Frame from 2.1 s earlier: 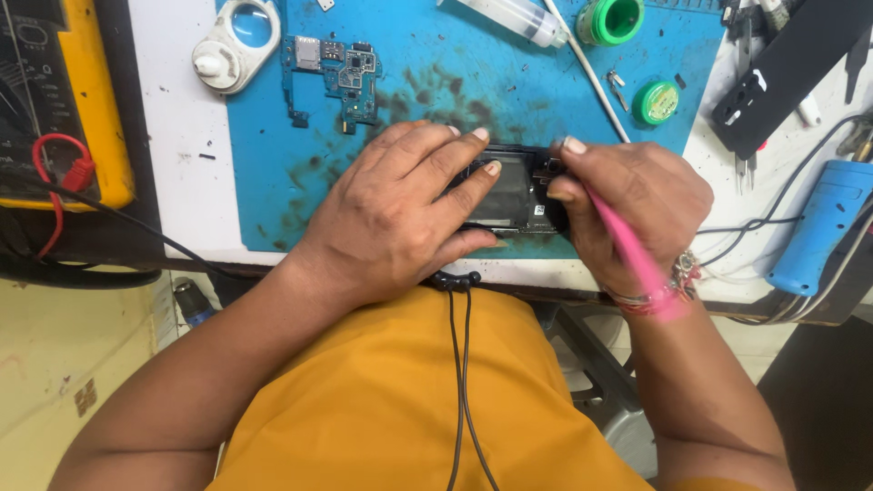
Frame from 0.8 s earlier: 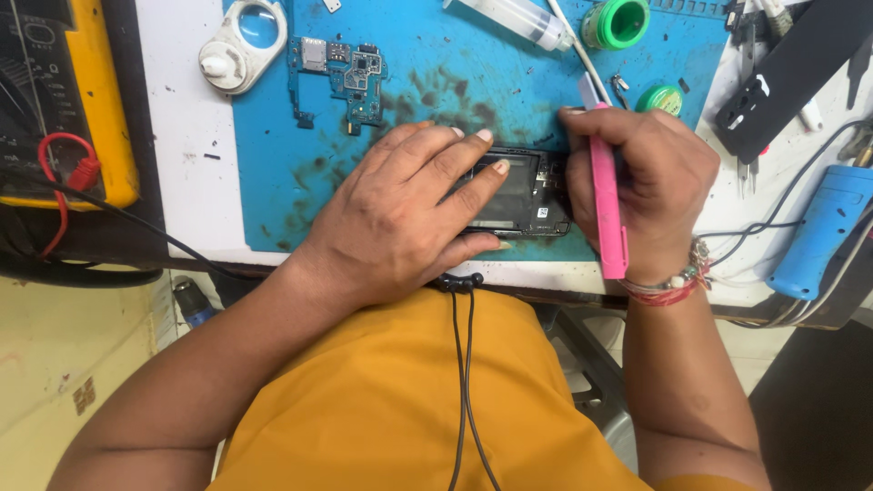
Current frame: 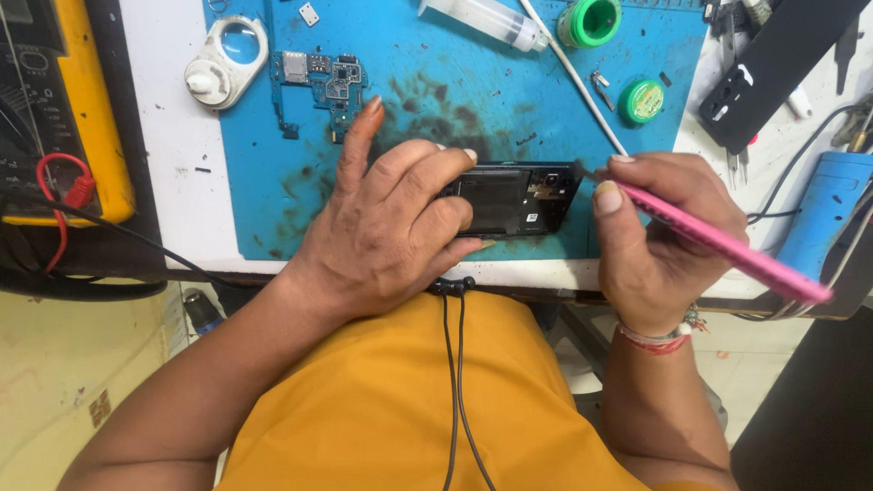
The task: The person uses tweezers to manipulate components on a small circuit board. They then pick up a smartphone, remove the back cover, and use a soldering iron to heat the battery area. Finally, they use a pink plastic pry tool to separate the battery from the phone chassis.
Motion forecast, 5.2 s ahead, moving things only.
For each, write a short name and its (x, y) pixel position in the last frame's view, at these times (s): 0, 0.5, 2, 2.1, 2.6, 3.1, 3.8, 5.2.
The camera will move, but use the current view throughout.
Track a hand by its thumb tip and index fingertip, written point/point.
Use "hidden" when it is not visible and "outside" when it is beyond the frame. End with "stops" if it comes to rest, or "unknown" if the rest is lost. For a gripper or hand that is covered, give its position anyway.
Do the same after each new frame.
black smartphone without back cover: (484, 199) (486, 204) (491, 209) (491, 210) (483, 241) (481, 253) stops
pink utility knife: (709, 235) (625, 253) (687, 231) (653, 242) (623, 284) (615, 302) (682, 309) (671, 312)
left hand: (484, 246)/(453, 220) (477, 246)/(452, 229) (480, 249)/(448, 238) (480, 250)/(449, 240) (460, 266)/(466, 268) (455, 275)/(467, 279) (456, 272)/(470, 277) (453, 270)/(464, 273)
right hand: (604, 182)/(621, 172) (548, 198)/(576, 167) (620, 177)/(643, 151) (615, 174)/(623, 150) (575, 239)/(585, 228) (563, 264)/(581, 257) (601, 256)/(620, 228) (540, 274)/(565, 260)

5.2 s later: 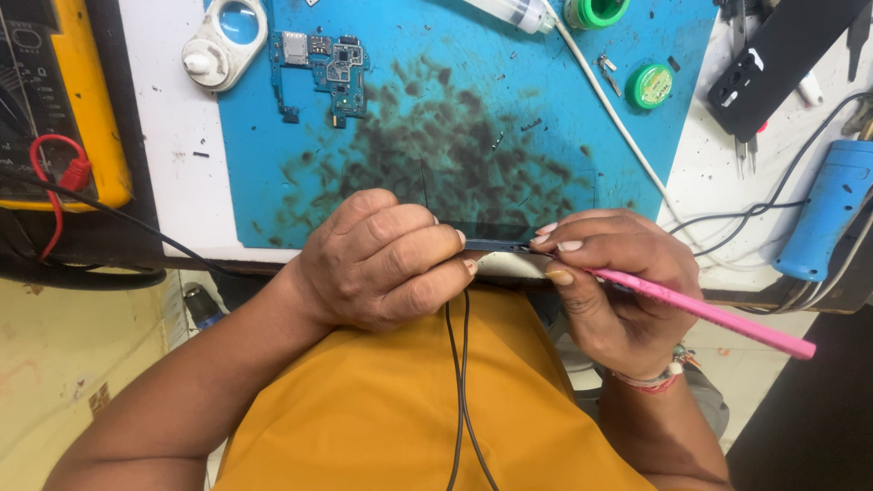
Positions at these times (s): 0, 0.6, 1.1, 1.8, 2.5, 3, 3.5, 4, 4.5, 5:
black smartphone without back cover: (484, 239) (486, 239) (476, 241) (469, 184) (408, 162) stops
pink utility knife: (682, 303) (706, 311) (590, 300) (674, 346) (582, 296) (572, 295) (566, 309) (567, 324) (569, 331) (771, 310)
left hand: (457, 260)/(468, 262) (455, 258)/(465, 262) (467, 284)/(443, 266) (495, 294)/(482, 119) (487, 242)/(407, 137) (485, 243)/(404, 143) (485, 243)/(405, 144) (487, 254)/(408, 148) (484, 260)/(406, 148) (466, 239)/(401, 110)
right hand: (546, 264)/(572, 249) (605, 248)/(622, 219) (533, 254)/(537, 236) (611, 280)/(635, 278) (475, 243)/(492, 207) (471, 246)/(491, 212) (466, 240)/(485, 219) (467, 236)/(478, 225) (464, 246)/(480, 237) (680, 216)/(688, 185)

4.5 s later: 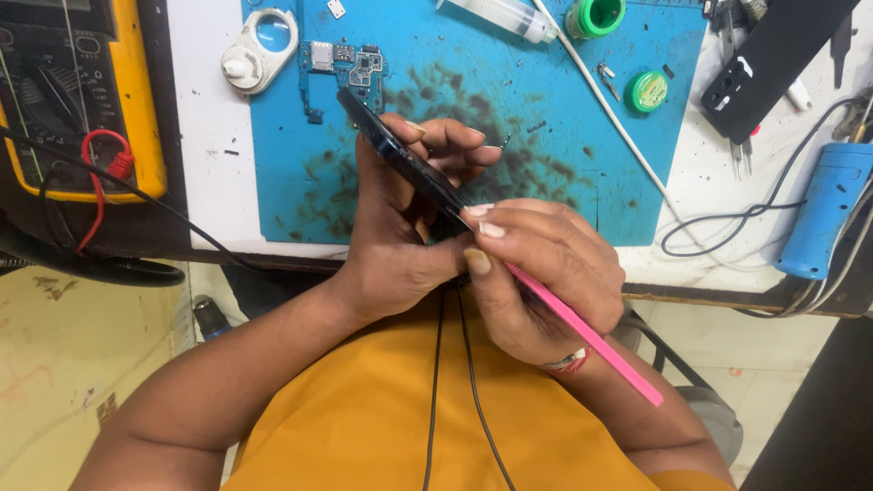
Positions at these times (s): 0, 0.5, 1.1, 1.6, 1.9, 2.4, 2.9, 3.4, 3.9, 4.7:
black smartphone without back cover: (415, 168) (416, 173) (362, 162) (439, 161) (469, 200) stops
pink utility knife: (570, 316) (759, 298) (514, 133) (575, 93) (690, 100) (668, 126) (557, 98) (524, 127) (523, 137) (543, 114)
tiny metal phone part: hidden hidden hidden (547, 107) (547, 107) (547, 107) (527, 119) (507, 132) (488, 143) (491, 149)
left hand: (490, 257)/(420, 151) (473, 238)/(416, 119) (353, 164)/(407, 121) (456, 171)/(447, 135) (477, 218)/(500, 144) (503, 204)/(506, 153) (466, 181)/(463, 150) (475, 155)/(481, 130) (475, 156)/(479, 135) (469, 157)/(471, 143)
right hand: (472, 239)/(486, 229) (672, 215)/(678, 186) (512, 136)/(520, 122) (573, 95)/(581, 99) (642, 109)/(656, 101) (630, 131)/(644, 125) (559, 100)/(569, 70) (508, 146)/(536, 118) (509, 156)/(531, 119) (526, 136)/(538, 121)

